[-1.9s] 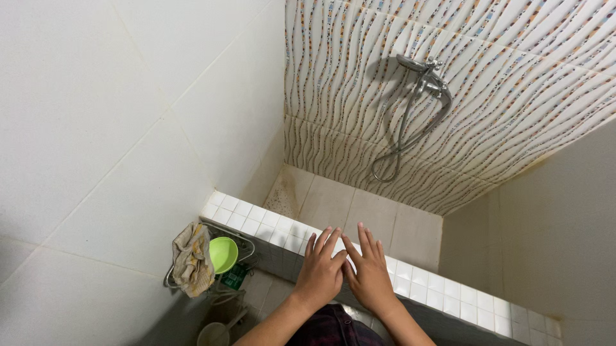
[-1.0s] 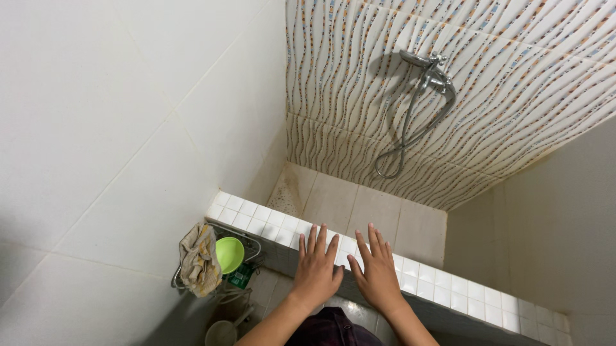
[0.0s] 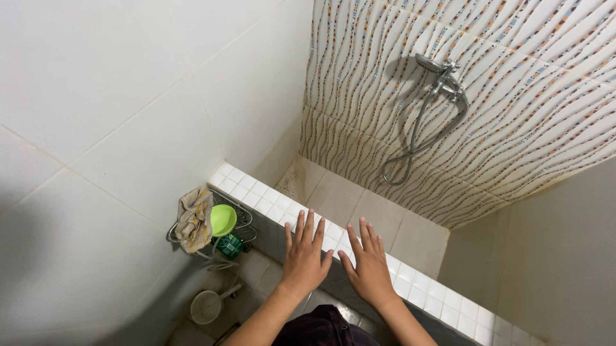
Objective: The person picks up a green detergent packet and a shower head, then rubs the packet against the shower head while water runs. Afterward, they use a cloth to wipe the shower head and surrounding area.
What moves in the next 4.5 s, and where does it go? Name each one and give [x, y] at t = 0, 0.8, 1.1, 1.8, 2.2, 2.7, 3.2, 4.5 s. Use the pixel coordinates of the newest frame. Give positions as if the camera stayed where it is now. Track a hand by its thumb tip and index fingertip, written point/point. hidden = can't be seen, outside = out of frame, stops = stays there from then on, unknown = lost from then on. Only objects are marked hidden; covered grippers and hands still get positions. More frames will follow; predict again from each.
left hand: [332, 251]/[321, 219] [303, 238]/[282, 210] [289, 250]/[263, 228] [260, 267]/[237, 245] [242, 276]/[218, 255] [266, 259]/[249, 241] [266, 253]/[250, 237] [260, 259]/[248, 245]
right hand: [340, 254]/[350, 226] [320, 237]/[326, 207] [304, 249]/[301, 219] [270, 262]/[265, 234] [266, 274]/[263, 247] [277, 257]/[270, 237] [272, 252]/[264, 233] [248, 245]/[246, 235]

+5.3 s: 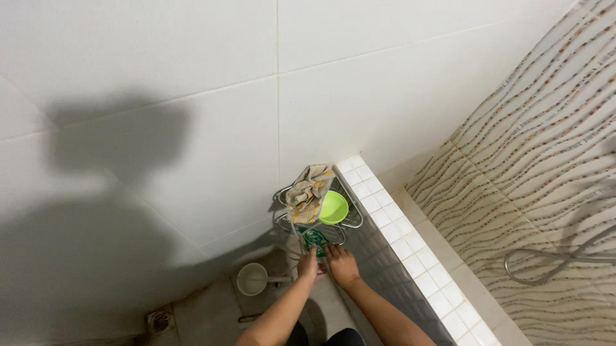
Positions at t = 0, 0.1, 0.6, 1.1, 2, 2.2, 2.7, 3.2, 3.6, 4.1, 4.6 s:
green Sunlight detergent packet: [316, 242] [320, 247] [344, 264] [380, 273] [466, 326] [479, 326] [503, 323] outside outside outside outside
left hand: [315, 243]/[318, 254] [323, 248]/[323, 255] [339, 272]/[340, 272] [366, 288]/[356, 253] outside/[445, 312] outside/[456, 302] outside/[473, 308] outside/[479, 342] outside outside outside
right hand: [330, 259]/[326, 245] [333, 264]/[329, 249] [353, 283]/[362, 263] [382, 282]/[380, 275] [450, 326]/[437, 325] [458, 328]/[443, 324] [468, 331]/[454, 319] outside outside outside outside

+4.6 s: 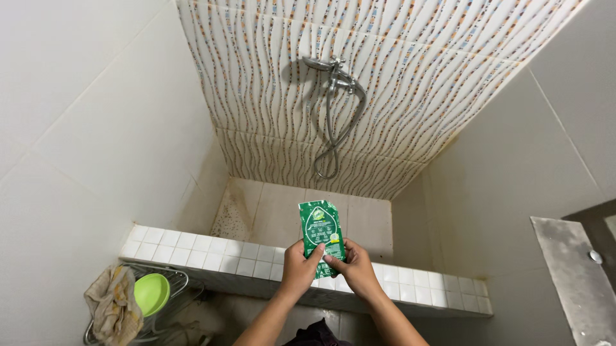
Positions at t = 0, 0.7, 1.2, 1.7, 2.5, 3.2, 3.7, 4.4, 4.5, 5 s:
green Sunlight detergent packet: [321, 236] [271, 232] [287, 205] [309, 174] [325, 136] [329, 131] [341, 107] [335, 103] [336, 103] [341, 94]
left hand: [324, 245]/[326, 245] [267, 239]/[274, 241] [273, 205]/[255, 203] [303, 173]/[310, 171] [311, 150]/[310, 150] [314, 130]/[312, 137] [324, 110]/[327, 115] [326, 104]/[323, 107] [326, 104]/[324, 108] [329, 97]/[328, 100]
right hand: [326, 257]/[327, 246] [279, 238]/[276, 243] [286, 220]/[290, 214] [313, 190]/[333, 173] [316, 144]/[319, 142] [339, 122]/[334, 124] [326, 118]/[326, 117] [330, 105]/[329, 106] [333, 100]/[332, 102] [331, 100]/[333, 98]

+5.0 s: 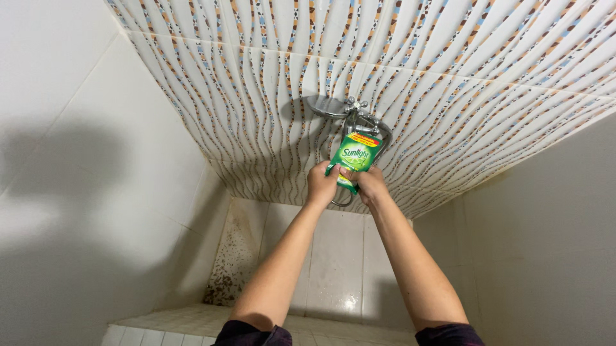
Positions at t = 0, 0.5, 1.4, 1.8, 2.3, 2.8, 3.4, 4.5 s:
green Sunlight detergent packet: [354, 160] [356, 157] [358, 155] [361, 160] [364, 157] [366, 153] [367, 162] [370, 155]
left hand: [338, 165]/[337, 167] [346, 168]/[348, 172] [349, 166]/[351, 169] [351, 170]/[352, 167] [355, 151]/[351, 159] [351, 161]/[354, 159] [358, 164]/[357, 165] [358, 156]/[358, 163]
right hand: [341, 169]/[344, 162] [354, 145]/[356, 147] [356, 133]/[367, 132] [359, 147]/[364, 145] [361, 141]/[364, 144] [358, 153]/[362, 147] [364, 150]/[366, 149] [360, 149]/[364, 144]

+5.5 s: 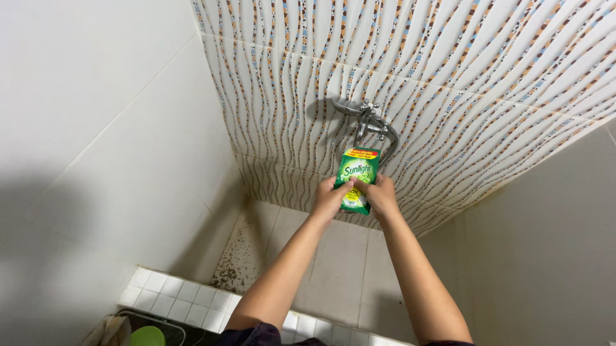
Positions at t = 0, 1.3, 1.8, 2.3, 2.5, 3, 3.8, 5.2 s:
green Sunlight detergent packet: [356, 180] [353, 172] [366, 153] [361, 153] [362, 157] [370, 150] [366, 156] [370, 160]
left hand: [350, 184]/[352, 186] [346, 170]/[350, 172] [359, 150]/[357, 151] [356, 150]/[352, 155] [354, 156]/[353, 157] [362, 149]/[363, 154] [358, 150]/[360, 158] [362, 151]/[362, 162]
right hand: [354, 179]/[355, 175] [379, 126]/[383, 119] [378, 120]/[380, 116] [379, 122]/[382, 114] [372, 125]/[373, 116] [369, 145]/[375, 140] [374, 122]/[379, 115] [370, 119]/[373, 112]

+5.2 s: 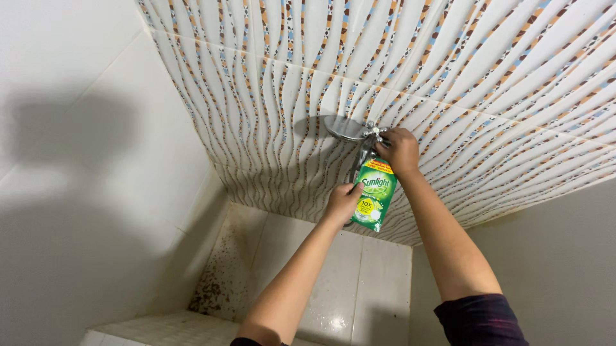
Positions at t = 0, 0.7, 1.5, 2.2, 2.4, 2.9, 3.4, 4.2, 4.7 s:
green Sunlight detergent packet: [372, 194] [355, 135] [335, 126] [296, 110] [285, 94] [300, 75] [383, 106] [319, 204] [335, 302]
chrome handheld shower head: [352, 130] [378, 147] [365, 139] [337, 129] [337, 125] [356, 111] [403, 159] [337, 276] [312, 249]
left hand: [363, 183]/[364, 195] [338, 132]/[349, 136] [323, 125]/[330, 129] [280, 116]/[292, 115] [269, 103]/[279, 100] [281, 90]/[295, 84] [369, 111]/[376, 125] [297, 207]/[311, 205] [319, 296]/[329, 299]
right hand: [377, 141]/[381, 133] [404, 164]/[400, 151] [395, 156]/[398, 145] [379, 144]/[383, 134] [380, 144]/[381, 134] [393, 146]/[395, 129] [404, 178]/[419, 162] [343, 279]/[333, 283] [359, 301]/[351, 299]

